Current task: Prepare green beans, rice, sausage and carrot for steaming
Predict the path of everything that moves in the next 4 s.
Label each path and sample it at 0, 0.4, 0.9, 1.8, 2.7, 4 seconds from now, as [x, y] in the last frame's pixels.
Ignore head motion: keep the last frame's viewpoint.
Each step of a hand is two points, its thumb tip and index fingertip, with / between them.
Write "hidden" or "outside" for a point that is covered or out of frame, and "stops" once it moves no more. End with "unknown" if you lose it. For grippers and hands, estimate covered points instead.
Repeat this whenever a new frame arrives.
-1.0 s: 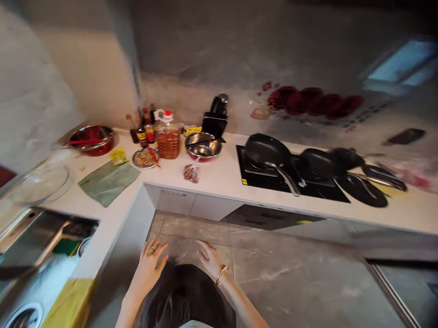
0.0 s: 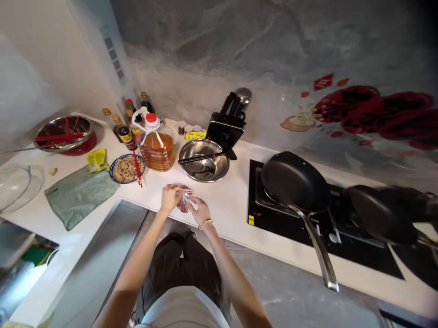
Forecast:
clear plastic bag of brown slices: [183, 200] [184, 199] [186, 198] [187, 202] [191, 202] [200, 220]
left hand: [183, 192]/[184, 191] [178, 192]/[180, 192] [181, 195]/[183, 194] [176, 197]/[175, 196] [184, 187]/[184, 189] [202, 283]/[202, 270]
right hand: [189, 204]/[188, 199] [189, 191]/[189, 194] [187, 200]/[188, 195] [200, 192]/[198, 193] [207, 192]/[208, 183] [242, 297]/[240, 299]

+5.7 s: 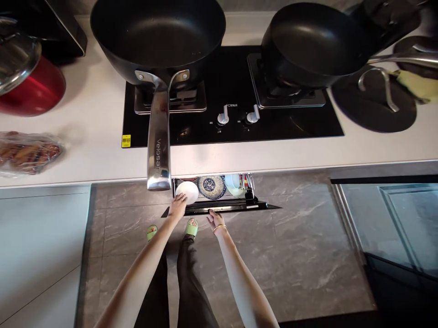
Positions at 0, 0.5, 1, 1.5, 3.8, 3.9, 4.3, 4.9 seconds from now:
clear plastic bag of brown slices: [26, 154] [26, 154] [26, 154] [26, 154] [22, 134] [20, 135] [26, 130] outside
small white bowl: [187, 192] [188, 199] [160, 221] outside outside stops
black-fronted dish drawer: [220, 207] [224, 215] [222, 208] [205, 185] hidden hidden hidden hidden
orange-brown food slice: hidden hidden hidden hidden hidden hidden [7, 111] [19, 122]
left hand: [184, 203]/[189, 200] [184, 209]/[186, 212] [155, 238]/[159, 237] outside unknown
right hand: [210, 206]/[214, 212] [210, 216]/[213, 219] [209, 207]/[213, 211] [149, 230]/[152, 220] outside/[4, 119] outside/[6, 119] [12, 114]/[24, 113] [24, 122]/[29, 115]

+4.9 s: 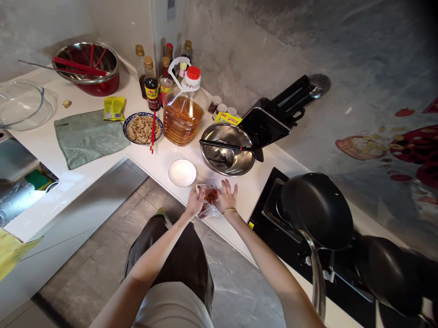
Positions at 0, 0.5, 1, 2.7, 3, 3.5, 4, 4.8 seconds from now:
orange-brown food slice: [212, 195] [219, 198] [181, 169] stops
orange-brown food slice: hidden hidden hidden [203, 180] [183, 168] [189, 169] stops
left hand: [204, 188]/[210, 190] [200, 187]/[206, 190] [200, 197]/[203, 196] [205, 196]/[206, 191] [202, 198]/[204, 194] [193, 194]/[195, 197] [208, 200]/[211, 198] [205, 206]/[209, 189]
right hand: [214, 197]/[216, 191] [222, 201]/[222, 197] [183, 174]/[182, 169] [209, 185]/[208, 182] [181, 177]/[183, 173] [214, 204]/[215, 204] [238, 212]/[242, 192] unknown

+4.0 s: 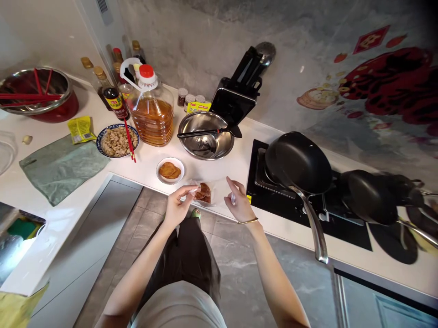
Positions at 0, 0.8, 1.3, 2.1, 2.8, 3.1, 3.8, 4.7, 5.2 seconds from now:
clear plastic bag of brown slices: [203, 193] [206, 192] [209, 186] [211, 190] [213, 188] [221, 191] [221, 194] stops
left hand: [195, 192]/[198, 189] [199, 200]/[199, 183] [204, 199]/[204, 185] [208, 187]/[202, 171] [209, 193]/[203, 175] [225, 190]/[219, 172] [209, 197]/[211, 198] [211, 201]/[216, 199] [226, 205]/[223, 184]

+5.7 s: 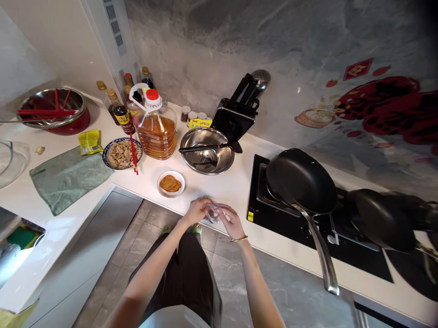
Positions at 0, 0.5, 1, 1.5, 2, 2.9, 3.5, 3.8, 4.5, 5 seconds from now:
clear plastic bag of brown slices: [211, 212] [213, 212] [210, 214] [206, 211] [206, 212] [209, 214] [210, 217] [210, 219] stops
left hand: [210, 207]/[215, 207] [214, 214]/[216, 206] [208, 201]/[211, 201] [188, 210]/[191, 204] [200, 212]/[204, 202] [202, 213]/[204, 215] [206, 217]/[207, 214] [199, 212]/[198, 212] [202, 217]/[200, 217] [199, 212]/[198, 215]
right hand: [219, 211]/[214, 211] [218, 203]/[218, 202] [218, 207]/[218, 210] [225, 220]/[229, 214] [206, 220]/[210, 207] [216, 217]/[216, 217] [219, 219]/[217, 214] [226, 219]/[226, 218] [228, 230]/[230, 226] [238, 237]/[237, 245]

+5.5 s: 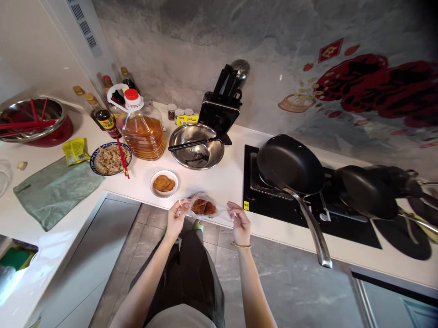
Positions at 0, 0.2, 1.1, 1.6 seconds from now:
left hand: [188, 205]/[190, 204] [187, 205]/[188, 203] [189, 206]/[186, 199] [200, 209]/[194, 192]
right hand: [232, 215]/[229, 214] [228, 213]/[229, 205] [220, 214]/[211, 216] [227, 207]/[223, 213]

